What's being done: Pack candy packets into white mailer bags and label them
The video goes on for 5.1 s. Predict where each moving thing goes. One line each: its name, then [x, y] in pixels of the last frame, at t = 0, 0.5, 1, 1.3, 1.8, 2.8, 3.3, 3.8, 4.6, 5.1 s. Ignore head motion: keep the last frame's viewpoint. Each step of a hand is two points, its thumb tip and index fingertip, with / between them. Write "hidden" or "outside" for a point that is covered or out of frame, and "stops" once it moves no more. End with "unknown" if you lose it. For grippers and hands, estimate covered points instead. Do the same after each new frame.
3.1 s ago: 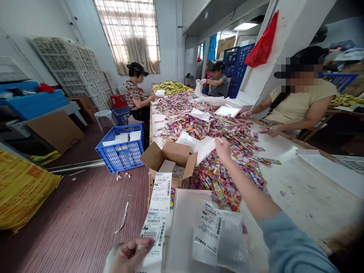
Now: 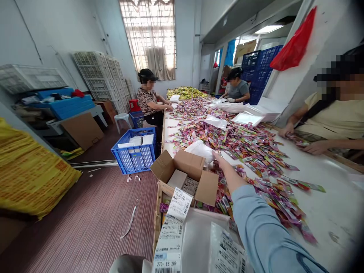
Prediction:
long strip of shipping labels: hidden [170, 237] outside [185, 271] [162, 239] [165, 223] stops
filled white mailer bag: [200, 152] [261, 180] outside outside outside outside hidden hidden hidden hidden
printed shipping label: hidden [166, 272] outside outside [274, 237] [230, 269] outside hidden hidden hidden
bunch of colorful candy packets: hidden hidden hidden hidden hidden hidden hidden hidden [278, 263] [268, 254]
right hand: [211, 151]/[211, 157] [291, 174]/[281, 176] outside outside [285, 244]/[279, 225] [321, 272]/[313, 269] unknown

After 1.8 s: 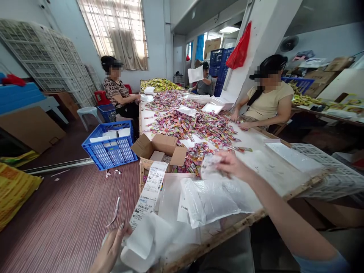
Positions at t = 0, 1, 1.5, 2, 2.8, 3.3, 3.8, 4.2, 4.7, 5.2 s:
long strip of shipping labels: [148, 197] [149, 184] stops
filled white mailer bag: [215, 199] [213, 200] [282, 189] hidden hidden hidden hidden hidden hidden hidden
printed shipping label: [212, 167] [194, 200] [254, 184] hidden hidden hidden hidden hidden hidden hidden
bunch of colorful candy packets: hidden hidden hidden hidden [224, 193] [219, 191] [197, 191] [177, 190] [181, 195] [178, 205]
left hand: [125, 225]/[131, 235] [193, 194]/[189, 191] [262, 187]/[243, 164] outside [187, 193]/[190, 189] [208, 205]/[209, 204] [198, 184]/[198, 187] [186, 188]/[184, 185] [189, 189]/[188, 189] [186, 200]/[185, 203]
right hand: [215, 167]/[215, 161] [239, 186]/[238, 188] unknown

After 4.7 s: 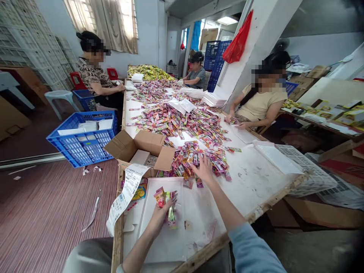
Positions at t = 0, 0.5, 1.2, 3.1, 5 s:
bunch of colorful candy packets: [166, 205] [162, 218] [163, 221] [158, 224] hidden
left hand: [175, 199]/[174, 196] [172, 212]/[170, 213] [173, 214]/[170, 210] [170, 218]/[166, 217] unknown
right hand: [192, 168]/[195, 162] [214, 188]/[215, 180] [211, 168]/[214, 162] unknown

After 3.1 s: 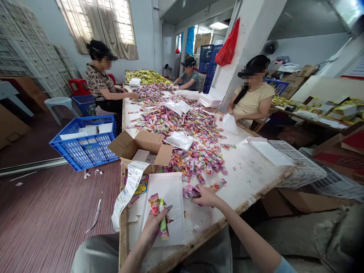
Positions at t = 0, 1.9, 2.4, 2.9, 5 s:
bunch of colorful candy packets: [160, 213] hidden [167, 229] [164, 225] [163, 205]

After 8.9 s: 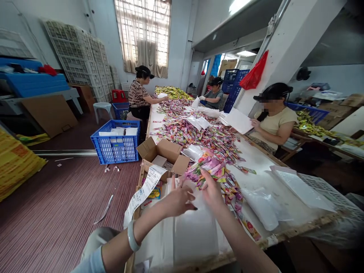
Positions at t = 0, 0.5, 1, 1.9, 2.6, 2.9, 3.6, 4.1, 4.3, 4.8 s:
bunch of colorful candy packets: hidden [210, 208] [195, 208] [193, 194] [188, 192] [190, 192] [183, 194] [185, 203] [188, 208] hidden
white padded mailer with flap: [195, 226] [194, 243] [195, 247] [197, 235] [194, 230] [195, 231] [187, 225] [188, 216] [186, 224] [185, 224]
left hand: [195, 210]/[194, 210] [193, 221]/[196, 213] [183, 203]/[188, 208] [177, 190]/[183, 195] [173, 185]/[179, 193] [176, 186]/[178, 199] [171, 180]/[176, 189] [169, 187]/[176, 177] [167, 192]/[176, 183] [182, 204]/[180, 207]

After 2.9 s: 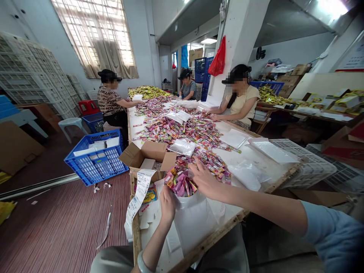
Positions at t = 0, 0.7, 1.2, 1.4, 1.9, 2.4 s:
bunch of colorful candy packets: [181, 183] [173, 187] [177, 194] [181, 198] hidden hidden
white padded mailer with flap: [193, 215] [183, 213] [182, 205] [182, 212] stops
left hand: [166, 182]/[171, 193] [159, 178]/[166, 185] [158, 185]/[164, 174] [157, 190]/[166, 179] [174, 196]/[174, 200] [169, 198]/[170, 203]
right hand: [198, 181]/[196, 183] [191, 192]/[193, 194] [196, 189]/[197, 193] [201, 193]/[200, 195] [184, 201]/[188, 198] [243, 163]/[240, 165]

